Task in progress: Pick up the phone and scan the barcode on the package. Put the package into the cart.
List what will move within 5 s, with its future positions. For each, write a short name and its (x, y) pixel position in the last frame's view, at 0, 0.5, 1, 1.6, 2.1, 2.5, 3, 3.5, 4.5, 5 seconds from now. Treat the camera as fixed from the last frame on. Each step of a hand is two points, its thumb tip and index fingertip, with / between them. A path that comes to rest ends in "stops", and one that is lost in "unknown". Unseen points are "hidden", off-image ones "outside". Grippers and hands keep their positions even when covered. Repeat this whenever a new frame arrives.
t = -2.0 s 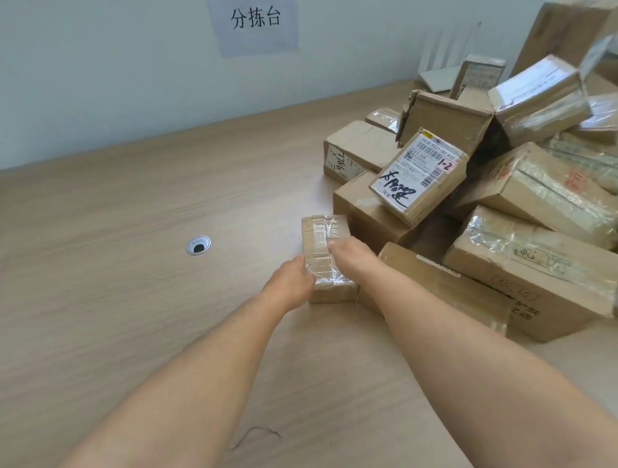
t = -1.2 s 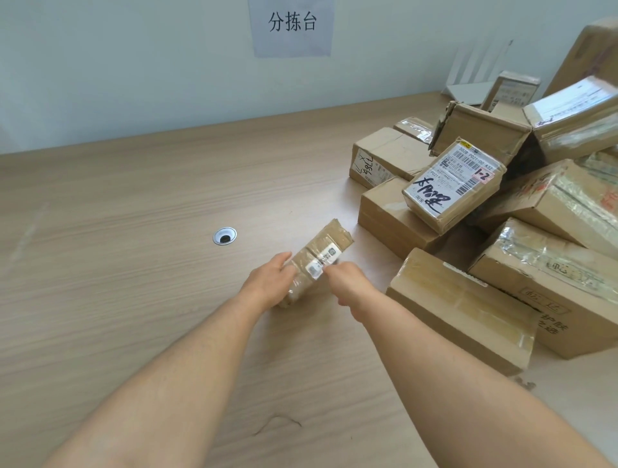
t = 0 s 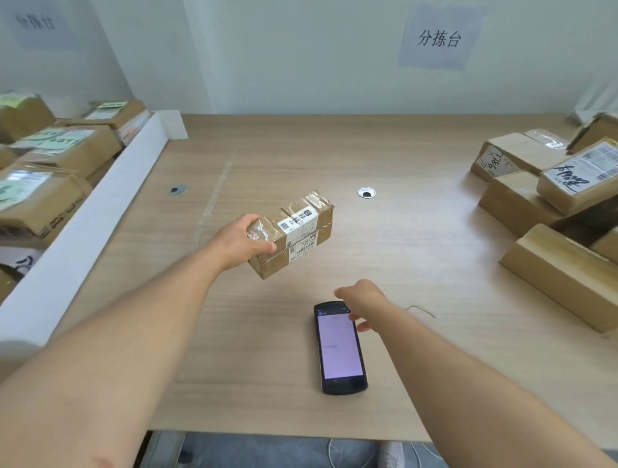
small taped cardboard box: (292, 234) (266, 252) (260, 252) (252, 239) (242, 227) (252, 226) (254, 234) (247, 239) outside outside
black phone scanner: (340, 347) (338, 348) (313, 336) (306, 311) (312, 324) (331, 344) (339, 350) (342, 356) outside outside
left hand: (276, 247)/(264, 218) (247, 265)/(240, 237) (243, 265)/(233, 237) (233, 252)/(223, 224) (222, 239)/(214, 208) (233, 237)/(223, 205) (235, 244)/(223, 211) (227, 251)/(213, 217) outside outside
right hand: (341, 294)/(347, 302) (326, 343)/(336, 348) (317, 333)/(323, 322) (302, 288)/(286, 306) (304, 290)/(286, 331) (316, 311)/(308, 354) (322, 321)/(313, 357) (321, 330)/(317, 359) outside outside

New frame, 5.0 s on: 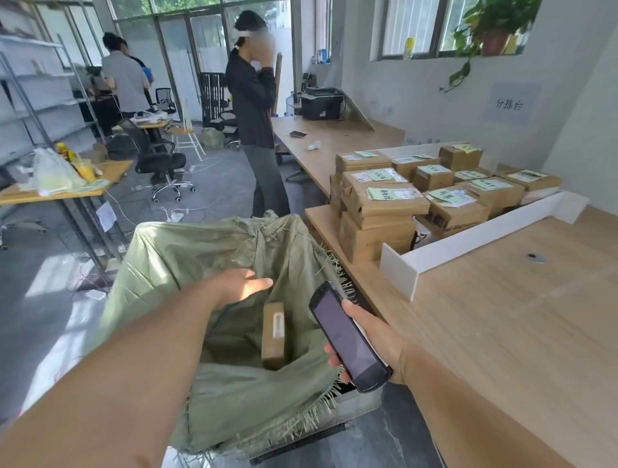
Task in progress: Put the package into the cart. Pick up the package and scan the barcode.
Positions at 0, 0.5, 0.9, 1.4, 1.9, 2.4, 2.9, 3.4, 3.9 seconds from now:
black phone scanner: (349, 337) (386, 332) (541, 420) outside hidden hidden hidden hidden hidden
left hand: (271, 279)/(252, 271) (344, 262)/(340, 259) (498, 320)/(491, 309) outside unknown
right hand: (334, 305)/(323, 341) (386, 297)/(365, 332) (567, 385)/(514, 404) unknown

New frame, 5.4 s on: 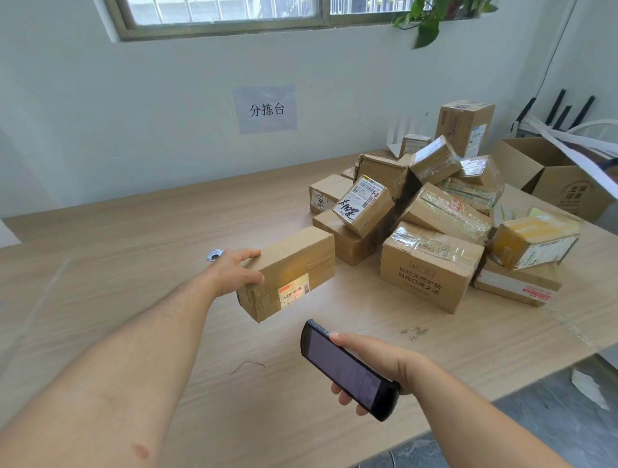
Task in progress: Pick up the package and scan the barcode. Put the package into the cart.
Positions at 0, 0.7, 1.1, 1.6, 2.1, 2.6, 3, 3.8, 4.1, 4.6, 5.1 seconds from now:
black phone scanner: (349, 370) (339, 409) (290, 379) outside hidden hidden outside (430, 331) (489, 335) (463, 288) (405, 265)
long plain cardboard box: (287, 273) (260, 300) (201, 315) outside hidden hidden hidden hidden hidden hidden hidden
left hand: (261, 277)/(261, 249) (231, 310)/(228, 277) (168, 336)/(151, 301) outside unknown
right hand: (328, 339)/(327, 371) (312, 378)/(316, 415) (268, 347)/(258, 387) outside unknown

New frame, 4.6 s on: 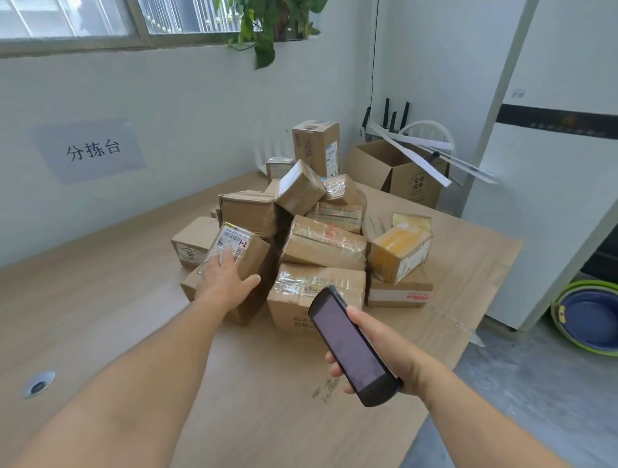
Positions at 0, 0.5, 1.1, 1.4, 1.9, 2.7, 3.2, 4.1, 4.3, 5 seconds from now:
black phone scanner: (354, 345) (290, 334) (226, 437) outside outside outside outside hidden hidden hidden
small box with marker-scribbled shipping label: (235, 255) (236, 256) (118, 427) outside outside outside outside hidden hidden hidden
left hand: (256, 273)/(222, 240) (238, 280)/(197, 249) outside/(73, 422) outside outside outside unknown
right hand: (343, 309)/(325, 349) (280, 301)/(269, 340) (207, 402)/(199, 452) (197, 445)/outside outside outside outside unknown

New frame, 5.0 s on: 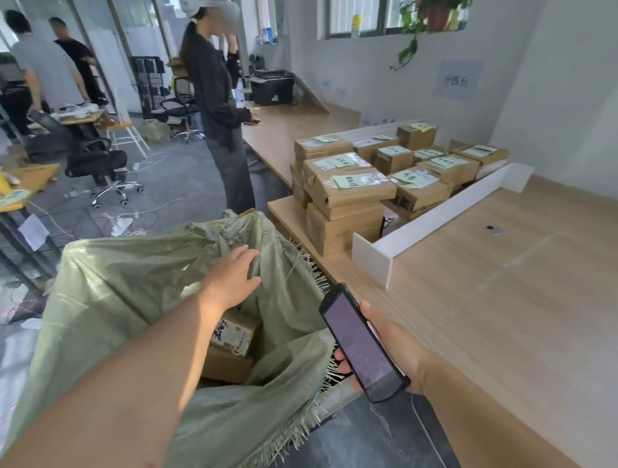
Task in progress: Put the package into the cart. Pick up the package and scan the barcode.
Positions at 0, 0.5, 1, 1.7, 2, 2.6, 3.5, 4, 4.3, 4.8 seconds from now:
black phone scanner: (364, 343) (530, 413) outside hidden hidden hidden hidden hidden hidden hidden
left hand: (258, 273)/(256, 246) (447, 305)/(438, 280) outside unknown
right hand: (357, 305)/(338, 351) (549, 369)/(496, 404) outside unknown

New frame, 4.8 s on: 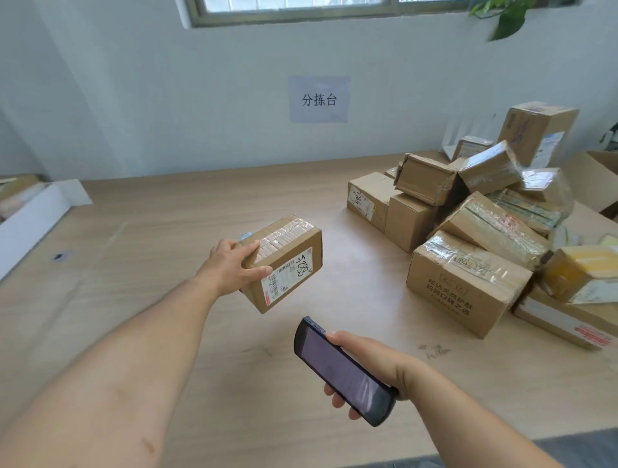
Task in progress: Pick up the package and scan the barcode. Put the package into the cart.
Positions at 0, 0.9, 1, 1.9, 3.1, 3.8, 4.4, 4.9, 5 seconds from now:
black phone scanner: (345, 371) (294, 428) (269, 416) outside outside (284, 414) (517, 384) (543, 350) (540, 351)
cardboard box with handwritten number on label: (280, 262) (204, 314) (170, 329) hidden hidden hidden hidden hidden hidden
left hand: (271, 266)/(255, 239) (183, 332)/(154, 291) (153, 347)/(122, 305) unknown
right hand: (325, 337)/(321, 372) (260, 389)/(263, 436) (239, 381)/(242, 425) outside outside (265, 370)/(252, 407) (519, 335)/(474, 366) (550, 308)/(502, 335) (546, 310)/(499, 338)

